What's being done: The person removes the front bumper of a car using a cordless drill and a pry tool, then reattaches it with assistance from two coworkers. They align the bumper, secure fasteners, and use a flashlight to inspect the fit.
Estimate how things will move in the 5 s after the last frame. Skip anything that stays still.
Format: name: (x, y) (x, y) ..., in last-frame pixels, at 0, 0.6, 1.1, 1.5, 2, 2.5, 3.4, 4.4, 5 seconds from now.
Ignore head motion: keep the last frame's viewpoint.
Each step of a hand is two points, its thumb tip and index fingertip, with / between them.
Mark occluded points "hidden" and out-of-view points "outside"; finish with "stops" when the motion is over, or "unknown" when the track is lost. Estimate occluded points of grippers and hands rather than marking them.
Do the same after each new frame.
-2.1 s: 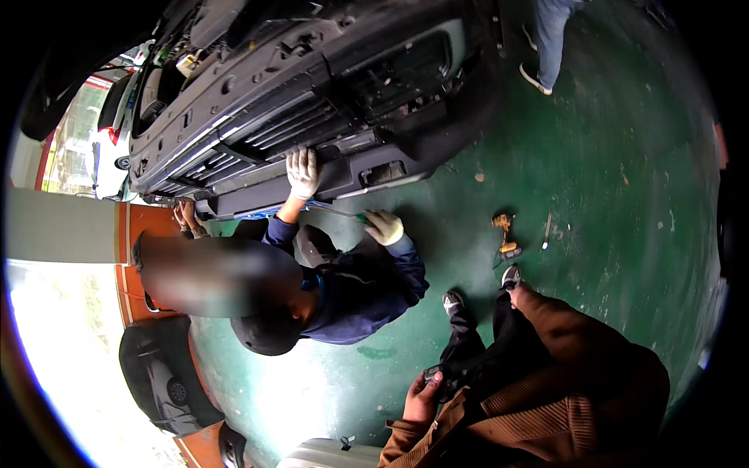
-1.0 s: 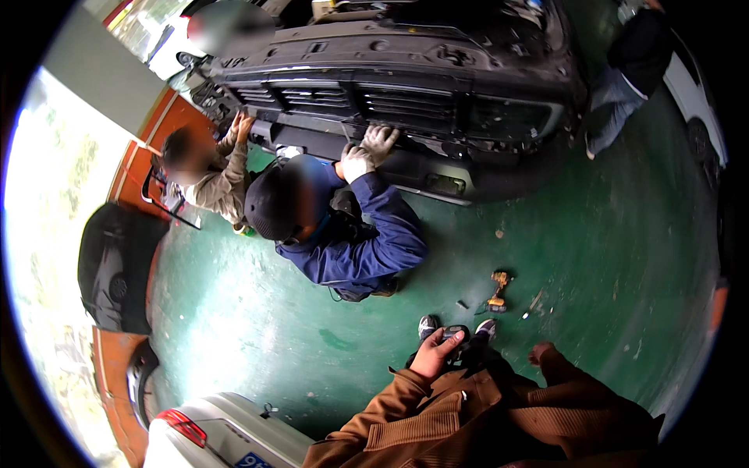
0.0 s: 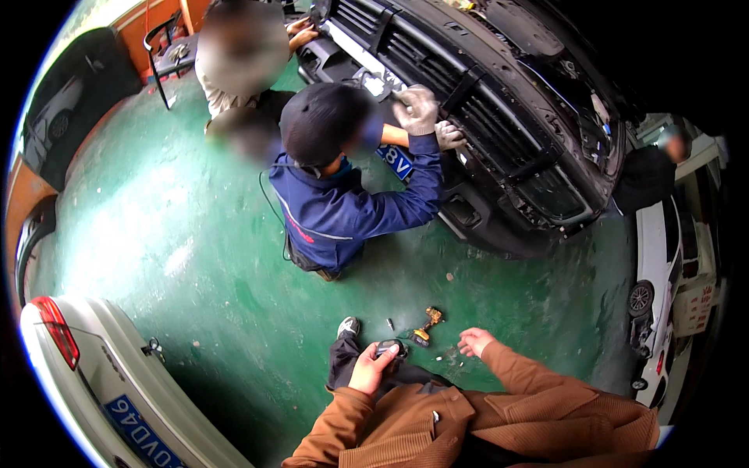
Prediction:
black headlamp flashlight: (389, 349) (429, 358) (445, 361) (501, 374) (515, 365) (521, 332) (509, 253) (536, 308) (509, 308)
left hand: (395, 346)/(394, 347) (436, 357)/(434, 357) (454, 362)/(449, 359) (506, 374)/(498, 367) (522, 357)/(508, 364) (525, 326)/(516, 334) (512, 250)/(507, 259) (540, 304)/(532, 311) (508, 303)/(507, 310)
right hand: (464, 336)/(459, 336) (468, 374)/(465, 374) (460, 368)/(455, 369) (450, 370)/(444, 374) (441, 387)/(435, 389) (461, 366)/(458, 367) (524, 235)/(525, 233) (521, 218)/(517, 216) (524, 222)/(522, 219)

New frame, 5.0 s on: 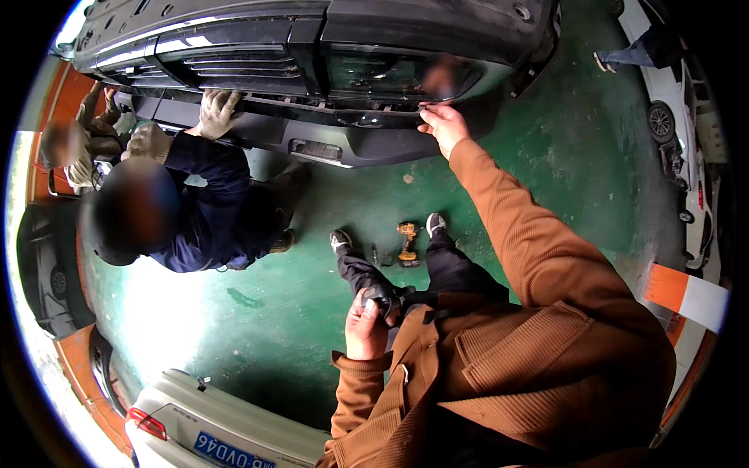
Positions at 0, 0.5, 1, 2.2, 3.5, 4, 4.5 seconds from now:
black headlamp flashlight: (379, 300) (381, 294) (450, 218) (424, 219) (399, 236) (380, 271) (469, 283)
left hand: (369, 299)/(383, 297) (375, 294)/(391, 287) (450, 218)/(450, 222) (420, 213)/(424, 220) (385, 244)/(401, 222) (363, 276)/(389, 252) (466, 271)/(475, 278)
right hand: (423, 110)/(420, 106) (436, 120)/(432, 111) (460, 281)/(461, 281) (405, 123)/(390, 122) (496, 251)/(494, 256) (488, 207)/(487, 209) (490, 237)/(488, 239)

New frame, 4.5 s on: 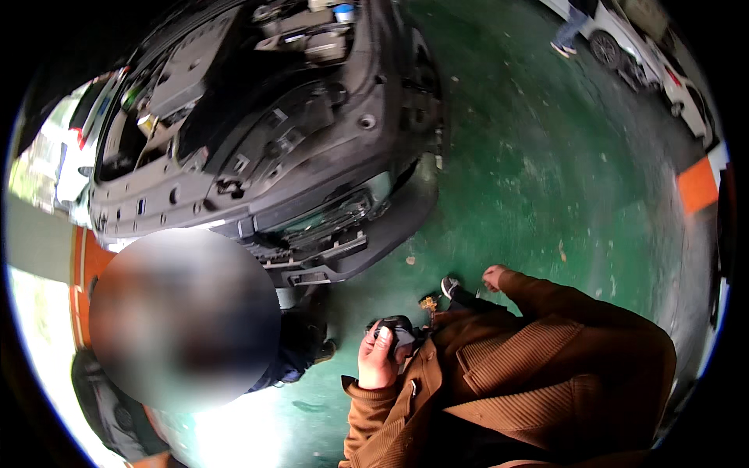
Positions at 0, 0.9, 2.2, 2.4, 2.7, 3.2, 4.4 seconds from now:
black headlamp flashlight: (394, 332) (420, 283) (389, 307) (392, 302) (404, 280) (408, 311) (393, 215)
black front bumper: (363, 252) (363, 252) (363, 252) (363, 252) (363, 252) (363, 252) (365, 231)
left hand: (384, 325)/(402, 327) (422, 278)/(419, 282) (386, 304)/(388, 309) (393, 301)/(391, 306) (401, 281)/(406, 283) (401, 311)/(409, 307) (376, 220)/(397, 215)
right hand: (481, 276)/(481, 278) (425, 242)/(425, 234) (377, 219)/(377, 218) (367, 223)/(372, 218) (360, 213)/(364, 204) (393, 234)/(391, 228) (384, 187)/(380, 181)

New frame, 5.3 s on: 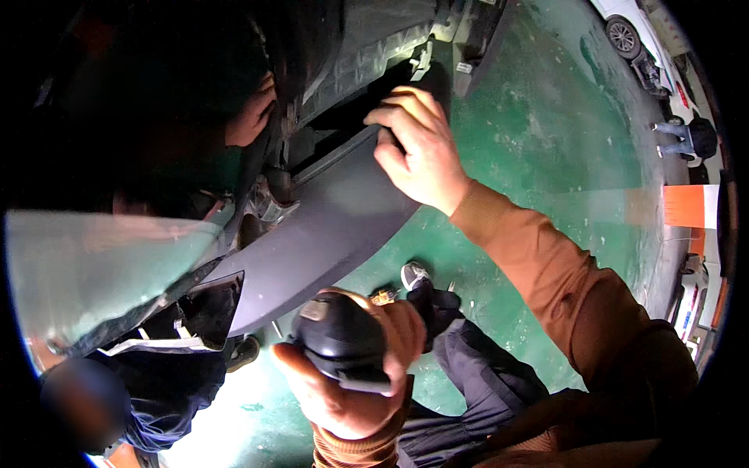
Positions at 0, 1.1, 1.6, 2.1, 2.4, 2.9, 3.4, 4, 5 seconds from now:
black headlamp flashlight: (341, 336) outside outside outside outside outside outside outside outside
black front bumper: (328, 222) (129, 359) stops
green-handled pry tool: hidden (278, 320) (278, 320) (278, 320) (278, 320) (278, 320) (278, 320) hidden (273, 381)
left hand: (232, 363)/(367, 330) outside outside outside outside outside outside outside outside
right hand: (384, 137)/(375, 120) (455, 240)/(452, 213) (335, 412)/(335, 402) (379, 390)/(384, 388) (378, 391)/(381, 391) (340, 454)/(343, 450) (309, 340)/(313, 335) (310, 324)/(319, 321) (297, 346)/(294, 344)

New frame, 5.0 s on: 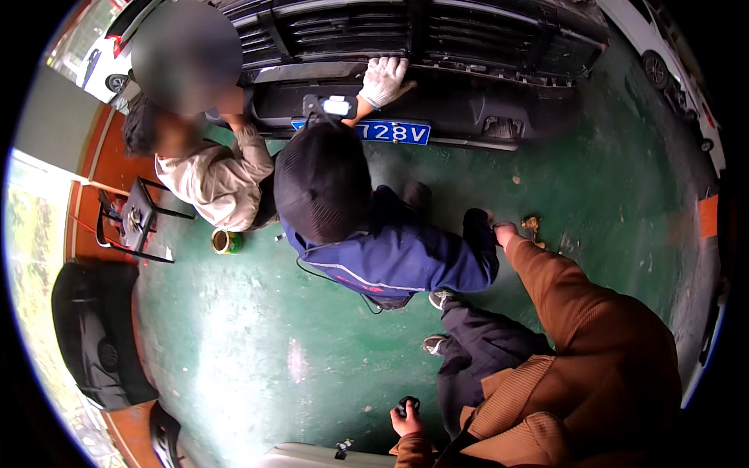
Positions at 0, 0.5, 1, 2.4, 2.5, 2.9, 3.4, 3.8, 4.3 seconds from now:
black headlamp flashlight: (407, 406) (361, 414) (226, 384) (99, 192) (100, 179) (108, 147) (126, 101) (151, 78) (172, 57)
black front bumper: (421, 111) (421, 111) (421, 111) (421, 111) (421, 111) (421, 111) (421, 111) (214, 45) (195, 103)
green-handled pry tool: (497, 225) (428, 123) (428, 123) (428, 123) (428, 123) (428, 123) (428, 123) hidden hidden
left hand: (409, 399)/(408, 405) (357, 406)/(359, 411) (220, 380)/(224, 377) (96, 188)/(104, 193) (97, 175)/(105, 180) (106, 142)/(113, 145) (124, 97)/(132, 99) (150, 74)/(155, 76) (175, 53)/(175, 58)
right hand: (492, 226)/(489, 226) (429, 160)/(431, 144) (392, 320)/(396, 315) (204, 267)/(209, 271) (189, 251)/(195, 253) (160, 169)/(163, 169) (165, 31)/(171, 25) (175, 46)/(179, 45) (158, 53)/(157, 52)

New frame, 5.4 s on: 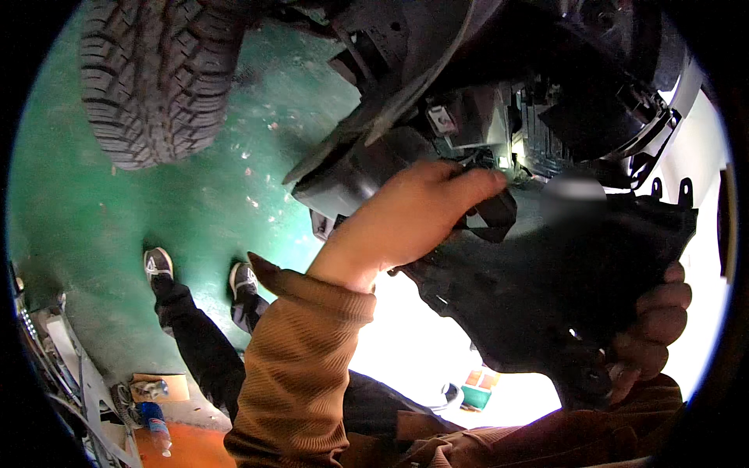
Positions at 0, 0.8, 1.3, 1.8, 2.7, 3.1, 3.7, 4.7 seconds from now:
black headlamp flashlight: (477, 181) (477, 191) (434, 177) (177, 418) (492, 368) (544, 352) (690, 152) (658, 91)
black front bumper: (550, 275) (563, 287) (507, 260) (379, 204) (493, 131) stops
left hand: (502, 183)/(489, 201) (482, 188)/(491, 198) (448, 175)/(445, 179) (159, 401)/(176, 405) (505, 350)/(475, 351) (551, 347)/(526, 344) (690, 151)/(686, 142) (654, 111)/(668, 72)
right hand: (626, 379)/(620, 351) (626, 384)/(616, 353) (599, 370)/(608, 340) (609, 267)/(628, 254) (505, 393)/(479, 355) (549, 376)/(531, 346) (422, 362)/(396, 348) (301, 364)/(290, 360)

